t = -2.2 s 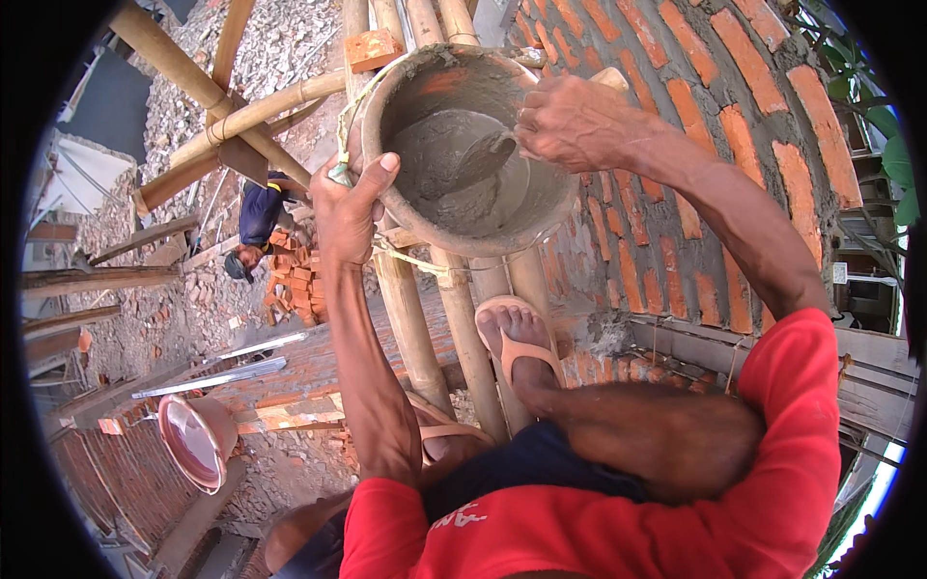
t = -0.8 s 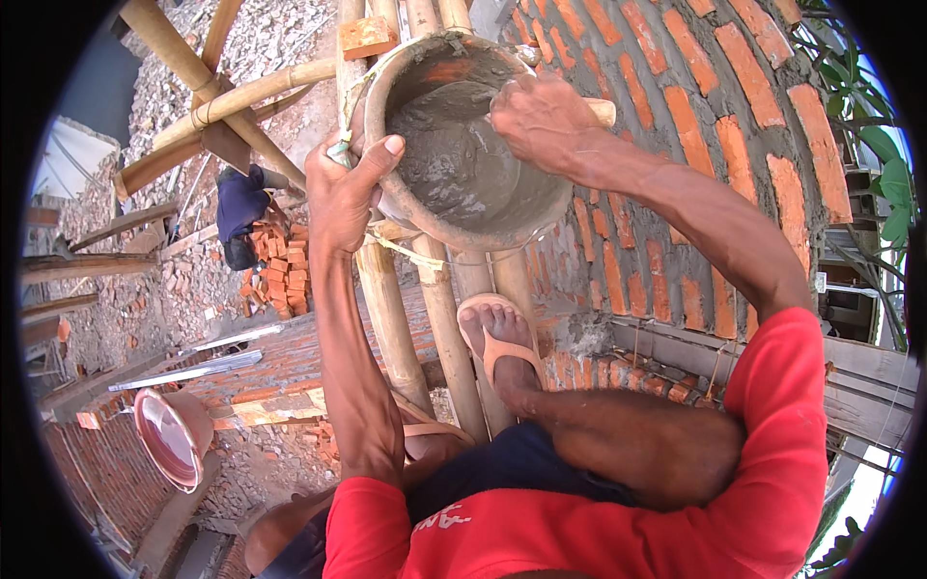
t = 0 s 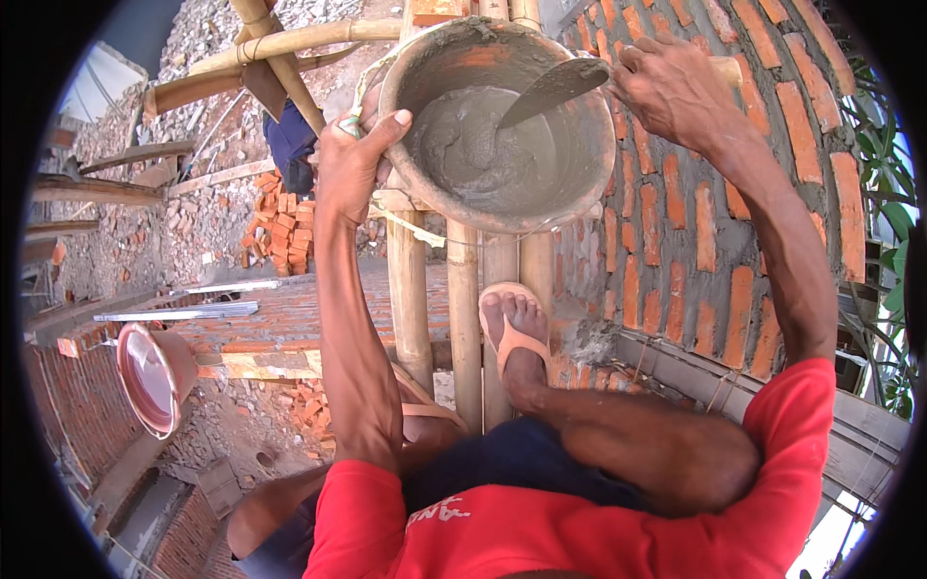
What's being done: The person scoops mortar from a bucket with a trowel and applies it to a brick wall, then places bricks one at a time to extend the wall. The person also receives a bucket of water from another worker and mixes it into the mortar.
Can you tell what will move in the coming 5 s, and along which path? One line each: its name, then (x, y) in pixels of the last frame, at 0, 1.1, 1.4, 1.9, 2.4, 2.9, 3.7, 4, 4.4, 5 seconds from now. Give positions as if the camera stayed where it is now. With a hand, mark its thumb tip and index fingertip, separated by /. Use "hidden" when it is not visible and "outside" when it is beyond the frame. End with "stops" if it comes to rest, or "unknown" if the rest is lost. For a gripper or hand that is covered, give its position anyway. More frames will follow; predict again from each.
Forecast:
mortar bucket with rope handle: (497, 126) (485, 118) (485, 118) (485, 118) (502, 117) (433, 125) (220, 535) (295, 575) outside (477, 567)
wooden-handled trowel: (577, 81) (549, 125) (550, 131) (566, 107) (566, 107) (437, 150) (176, 326) (229, 311) (229, 295) (285, 436)
left hand: (412, 114)/(400, 91) (321, 151)/(336, 146) (297, 143)/(307, 134) (323, 74)/(349, 101) (374, 18)/(400, 10) outside outside outside outside outside
right hand: (624, 86)/(635, 81) (612, 125)/(619, 102) (607, 151)/(598, 117) (619, 132)/(596, 143) (618, 126)/(594, 127) (590, 54)/(576, 47) (182, 165)/(194, 204) (188, 214)/(198, 246) (193, 221)/(208, 248) (227, 368)/(243, 406)

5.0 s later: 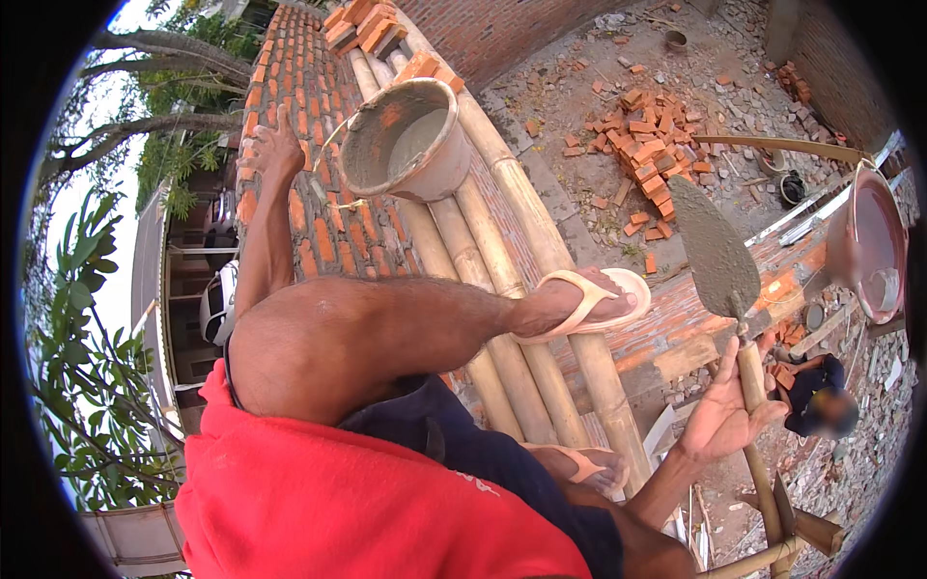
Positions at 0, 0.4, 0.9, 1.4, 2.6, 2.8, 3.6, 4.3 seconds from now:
wooden-handled trowel: (729, 282) (536, 151) hidden hidden hidden hidden hidden hidden
pair of red bricks: hidden hidden hidden hidden (730, 423) (753, 457) outside outside
left hand: (453, 133)/(444, 113) (473, 163)/(494, 118) (570, 346)/(615, 302) (715, 216)/(744, 150) (689, 458)/(722, 412) (686, 484)/(724, 436) unknown
right hand: (786, 410)/(774, 380) (610, 160)/(566, 136) (584, 346)/(591, 319) (723, 517)/(722, 504) (749, 425)/(720, 425) (769, 462)/(752, 449) (589, 571)/outside (581, 572)/outside

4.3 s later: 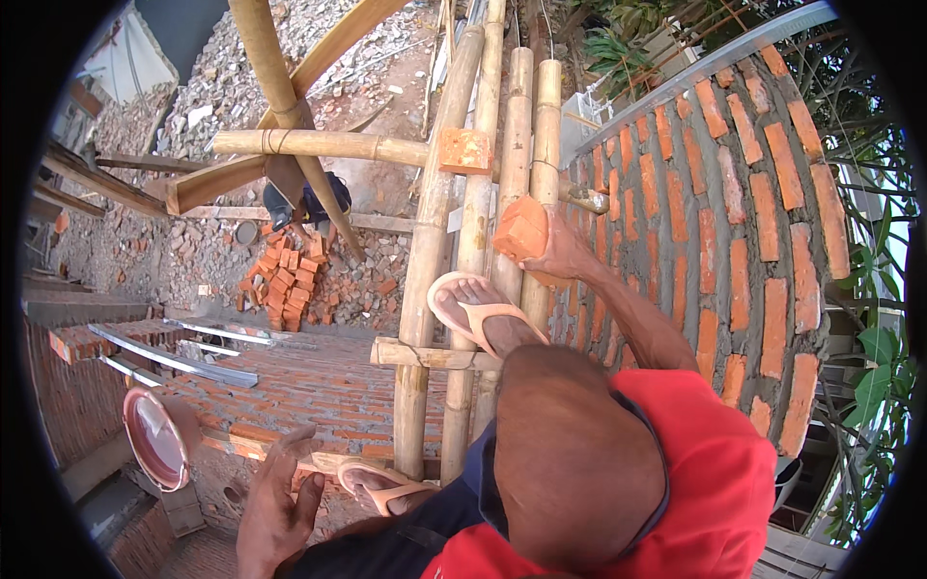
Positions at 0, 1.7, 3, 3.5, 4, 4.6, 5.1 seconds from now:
pair of red bricks: (521, 229) (534, 90) (543, 72) stops
pair of bricks, pale yellowish top: hidden (350, 239) (353, 256) (322, 240) (523, 111) (552, 100) (547, 100)
left hand: (316, 481)/(311, 446) (275, 405)/(260, 388) (340, 272)/(352, 279) (308, 272)/(309, 280) (516, 118)/(473, 110) (534, 104)/(508, 92) (427, 79)/(408, 66)
right hand: (524, 263)/(541, 210) (530, 134)/(521, 92) (547, 82)/(539, 39) (500, 108)/(499, 49) (526, 151)/(549, 120) (581, 116)/(576, 120) (579, 136)/(590, 142)

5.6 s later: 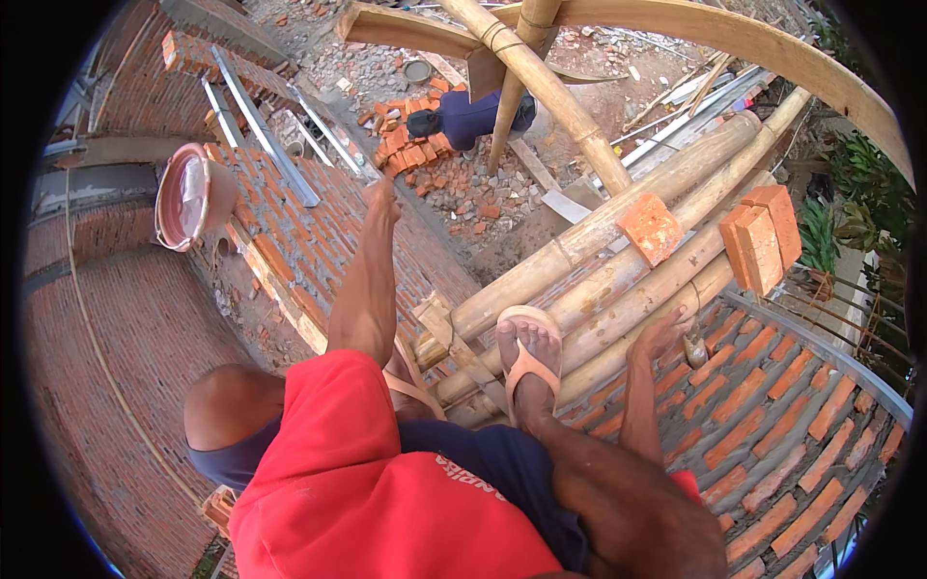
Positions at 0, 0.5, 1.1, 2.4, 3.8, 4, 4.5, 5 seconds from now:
pair of red bricks: hidden hidden hidden (435, 189) (731, 269) stops
pair of red bricks: hidden hidden hidden hidden hidden hidden (471, 166) (460, 202)
left hand: (390, 177)/(389, 178) (439, 185)/(434, 193) (461, 193)/(452, 196) (454, 183)/(423, 200) (729, 253)/(710, 217) (725, 262)/(708, 232) (420, 109)/(399, 108) (449, 182)/(446, 206)
right hand: (685, 308)/(686, 323) (684, 295)/(689, 326) (676, 279)/(700, 294) (679, 311)/(693, 323) (753, 316)/(741, 308) (745, 313)/(732, 299) (736, 339)/(725, 339) (753, 346)/(750, 338)

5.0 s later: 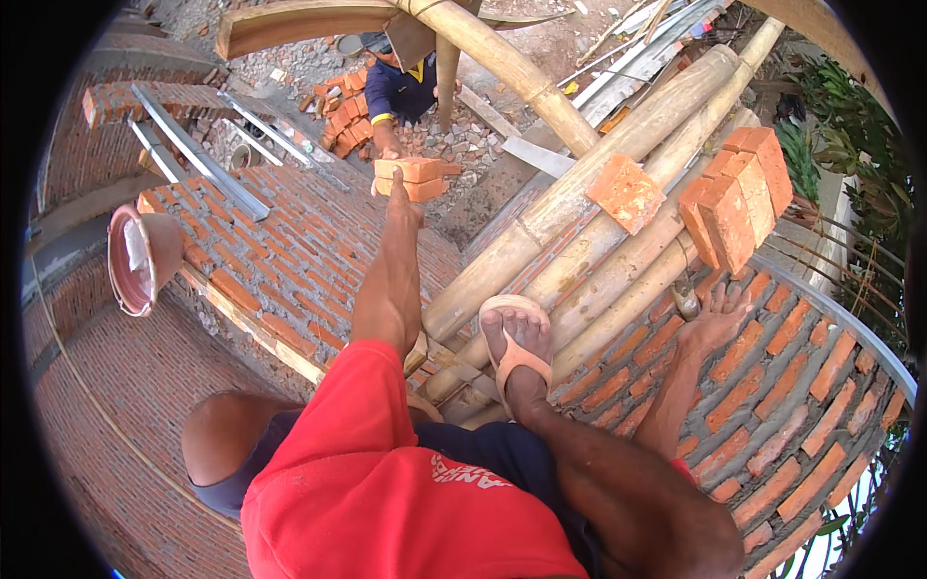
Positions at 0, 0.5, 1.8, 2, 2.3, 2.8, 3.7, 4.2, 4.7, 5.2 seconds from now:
pair of red bricks: (413, 178) (391, 148) (781, 177) (780, 164) (780, 156) (777, 157) (790, 180) stops
pair of red bricks: hidden hidden hidden hidden hidden hidden hidden (381, 137) (383, 169) (605, 197)
left hand: (396, 162)/(399, 186) (389, 145)/(393, 138) (515, 155)/(493, 130) (492, 150)/(473, 127) (468, 132)/(454, 111) (419, 129)/(412, 115) (353, 177)/(352, 190) (377, 154)/(371, 175) (386, 151)/(392, 158) (591, 233)/(578, 186)
right hand: (749, 303)/(744, 290) (660, 249)/(673, 219) (789, 169)/(787, 149) (771, 186)/(803, 146) (763, 186)/(804, 142) (766, 192)/(806, 147) (660, 286)/(691, 279) (494, 324)/(518, 314) (680, 294)/(703, 275) (649, 314)/(613, 256)

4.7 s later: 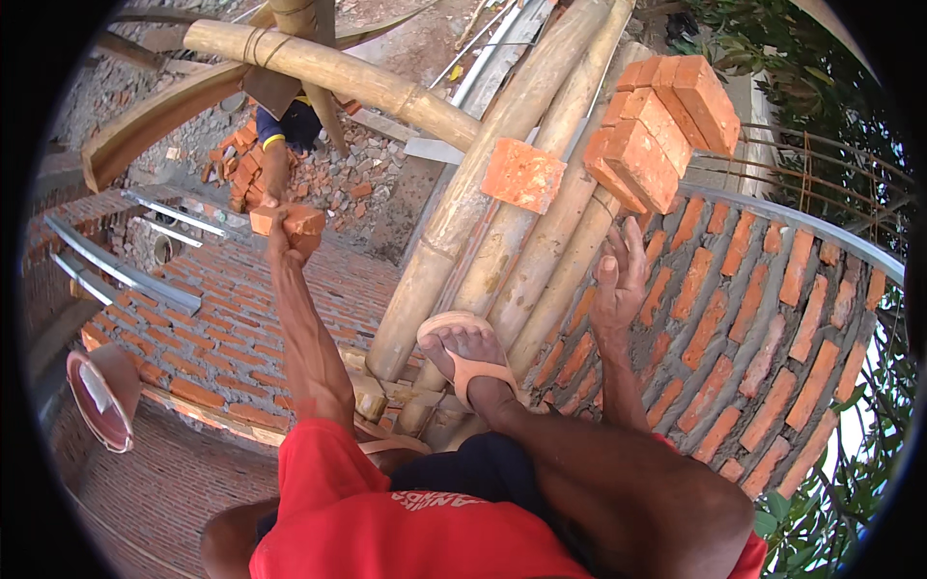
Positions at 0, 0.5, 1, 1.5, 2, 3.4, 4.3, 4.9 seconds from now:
pair of red bricks: (287, 224) (496, 194) (619, 249) (611, 209) stops
pair of bricks, brownish top: hidden hidden hidden hidden (324, 212) (712, 178) (684, 136) (692, 138)
left hand: (283, 206)/(293, 210) (491, 238)/(467, 188) (623, 258)/(604, 228) (417, 191)/(390, 172) (289, 210)/(285, 236) (696, 154)/(644, 110) (654, 102)/(618, 85) (260, 190)/(240, 212)
right hand: (611, 256)/(630, 227) (582, 294)/(529, 244) (648, 261)/(639, 236) (631, 229)/(635, 231) (659, 247)/(662, 243) (735, 195)/(714, 172) (721, 153)/(706, 137) unknown

